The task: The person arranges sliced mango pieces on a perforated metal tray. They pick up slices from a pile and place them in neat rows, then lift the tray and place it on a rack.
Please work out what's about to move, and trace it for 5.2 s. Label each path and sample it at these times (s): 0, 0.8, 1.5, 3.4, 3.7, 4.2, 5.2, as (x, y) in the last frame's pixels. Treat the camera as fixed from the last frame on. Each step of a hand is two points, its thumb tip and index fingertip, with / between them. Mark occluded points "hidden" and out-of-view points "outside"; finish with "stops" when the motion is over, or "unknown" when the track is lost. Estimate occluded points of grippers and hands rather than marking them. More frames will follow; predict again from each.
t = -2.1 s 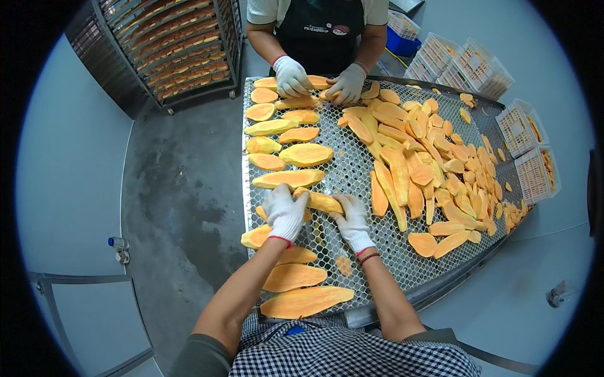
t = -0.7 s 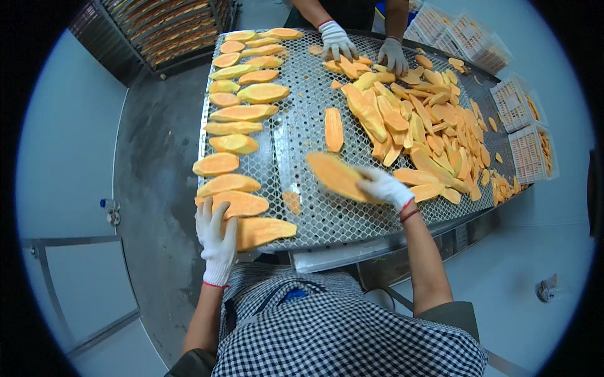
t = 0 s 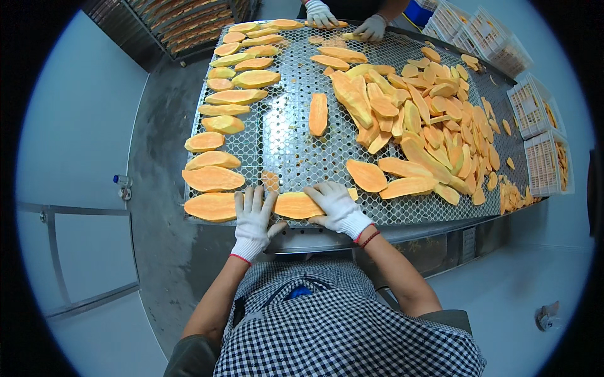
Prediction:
short oval mango slice: (366, 175) (366, 175) (258, 177) (266, 187) stops
oblong orange mango slice: (318, 114) (318, 114) (318, 114) (261, 166) (270, 163) stops
long yellow-orange mango slice: hidden hidden hidden (347, 99) (344, 102) (252, 143) (250, 146)
left hand: (284, 225)/(273, 194) (285, 207)/(276, 190) (281, 215)/(259, 183) (274, 201)/(253, 169) (275, 192)/(260, 164) stops
right hand: (310, 221)/(307, 190) (308, 206)/(312, 185) (275, 187)/(270, 165) (296, 176)/(278, 166) (350, 119)/(357, 100) (270, 147)/(264, 136) (371, 89)/(382, 87)

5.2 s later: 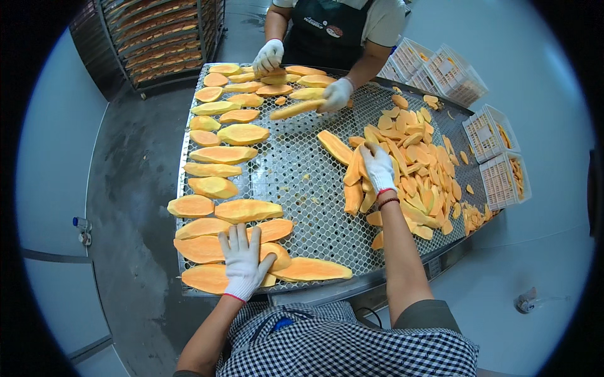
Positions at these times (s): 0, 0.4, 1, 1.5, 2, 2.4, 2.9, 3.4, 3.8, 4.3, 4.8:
broad orange mango slice: (337, 148) (322, 151) (271, 188) stops
slim orange mango slice: hidden hidden (332, 171) (319, 160) (270, 168) stops
large flat mango slice: (396, 235) (396, 235) (396, 235) (396, 235) (396, 235) (396, 235) (396, 235) (369, 235) (350, 242) (337, 246) (337, 246)
tapered orange mango slice: (390, 220) (390, 220) (390, 220) (390, 220) (390, 220) (390, 220) (390, 220) (390, 220) (390, 220) (390, 220) (360, 222)
left hand: (272, 256)/(254, 230) (269, 259)/(252, 231) (272, 207)/(262, 183) (271, 203)/(261, 181) (262, 206)/(253, 182) (252, 203)/(244, 180) (327, 271)/(319, 245) (332, 271)/(323, 249) (330, 277)/(319, 251) stops
right hand: (359, 148)/(365, 144) (318, 167)/(329, 147) (279, 202)/(276, 175) (329, 175)/(326, 154) (304, 171)/(308, 151) (370, 183)/(393, 168) (392, 214)/(397, 200) (371, 230)/(362, 222) (339, 248)/(338, 229) (335, 248)/(334, 228) (346, 231)/(348, 209)

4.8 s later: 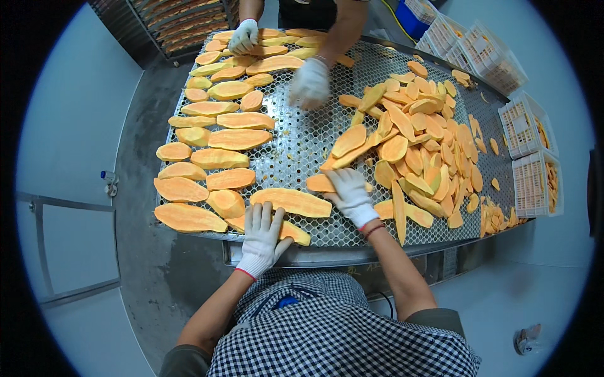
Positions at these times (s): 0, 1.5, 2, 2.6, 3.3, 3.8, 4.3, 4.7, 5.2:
tapered orange mango slice: (330, 184) (293, 182) (289, 175) stops
stubby orange mango slice: hidden (296, 168) (298, 167) (289, 161) (284, 156) (267, 152) stops
very long narrow mango slice: hidden (367, 156) (367, 156) (367, 156) (367, 156) (349, 148) (332, 141) (326, 145) (324, 148)
left hand: (290, 240)/(280, 210) (279, 187)/(277, 174) (268, 208)/(258, 178) (271, 207)/(261, 178) (280, 182)/(274, 166) (275, 185)/(265, 161) (277, 184)/(267, 159) (278, 185)/(269, 161) (298, 165)/(294, 139)
right hand: (326, 195)/(329, 171) (305, 177)/(306, 161) (300, 223)/(303, 194) (289, 168)/(283, 153) (296, 172)/(291, 158) (333, 170)/(322, 156) (309, 154)/(304, 140) (303, 156)/(298, 144) (362, 153)/(364, 137)

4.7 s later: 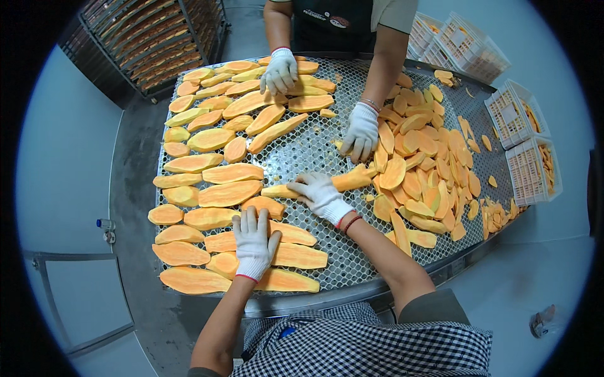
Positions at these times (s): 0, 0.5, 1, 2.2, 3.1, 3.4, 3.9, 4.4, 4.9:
left hand: (277, 234)/(263, 211) (293, 210)/(285, 186) (284, 207)/(274, 184) (290, 230)/(276, 204) (308, 263)/(298, 238) (312, 261)/(301, 238) stops
right hand: (296, 198)/(290, 187) (356, 187)/(356, 169) (352, 167)/(354, 151) (387, 175)/(397, 162) (382, 202)/(391, 179) (387, 190)/(394, 173) (378, 194)/(385, 177) (384, 178)/(387, 170) (372, 199)/(376, 190)

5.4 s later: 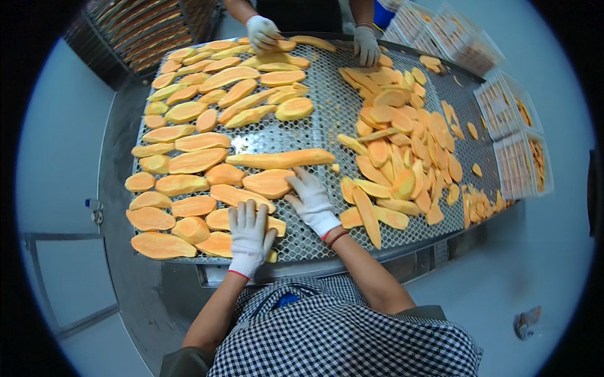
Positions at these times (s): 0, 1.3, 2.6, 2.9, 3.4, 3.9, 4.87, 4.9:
long pointed mango slice: (366, 216) (316, 242) (322, 242) stops
long curved yellow mango slice: (376, 216) hidden (318, 216) (323, 221) stops
small yellow-backed mango slice: (348, 189) (348, 189) (348, 189) (352, 178) (296, 200) stops
small yellow-orange mango slice: hidden hidden hidden hidden hidden (373, 212) (335, 204) (335, 204)
left hand: (273, 232)/(263, 206) (297, 253)/(296, 228) (297, 251)/(295, 230) (297, 252)/(295, 230) (299, 253)/(296, 230) (304, 256)/(298, 232) (334, 232)/(320, 204) (334, 232)/(320, 204)
right hand: (291, 199)/(293, 180) (340, 222)/(338, 203) (304, 227)/(299, 212) (344, 191)/(353, 172) (348, 190)/(358, 171) (367, 220)/(363, 197) (338, 196)/(333, 181) (345, 195)/(342, 179)

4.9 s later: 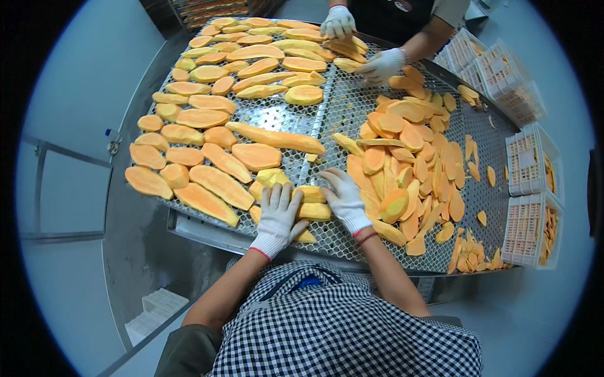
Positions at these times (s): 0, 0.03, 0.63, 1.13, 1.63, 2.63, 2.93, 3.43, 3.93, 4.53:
slim yellow mango slice: hidden hidden (317, 169) (304, 172) stops
small yellow mango wedge: (347, 143) (347, 143) (347, 143) (347, 143) (338, 158) (349, 151) stops
small round orange mango slice: hidden hidden hidden hidden hidden (327, 169) (315, 163) (299, 167) (303, 162) (303, 162)
medium orange mango slice: hidden hidden hidden hidden hidden hidden hidden hidden (371, 143) (268, 108)
left hand: (305, 224)/(300, 191) (305, 224)/(300, 191) (304, 225)/(300, 192) (304, 207)/(299, 177) (305, 205)/(302, 174) (304, 204)/(302, 174) (304, 205)/(302, 174) (290, 171)/(288, 155) (290, 153)/(285, 132) (290, 157)/(283, 135)
right hand: (321, 190)/(322, 175) (329, 192)/(331, 176) (321, 176)/(321, 160) (321, 164)/(323, 150) (344, 166)/(351, 151) (328, 183)/(325, 152) (318, 171)/(313, 152) (299, 161)/(295, 149) (366, 159)/(379, 149) (275, 120)/(271, 98)

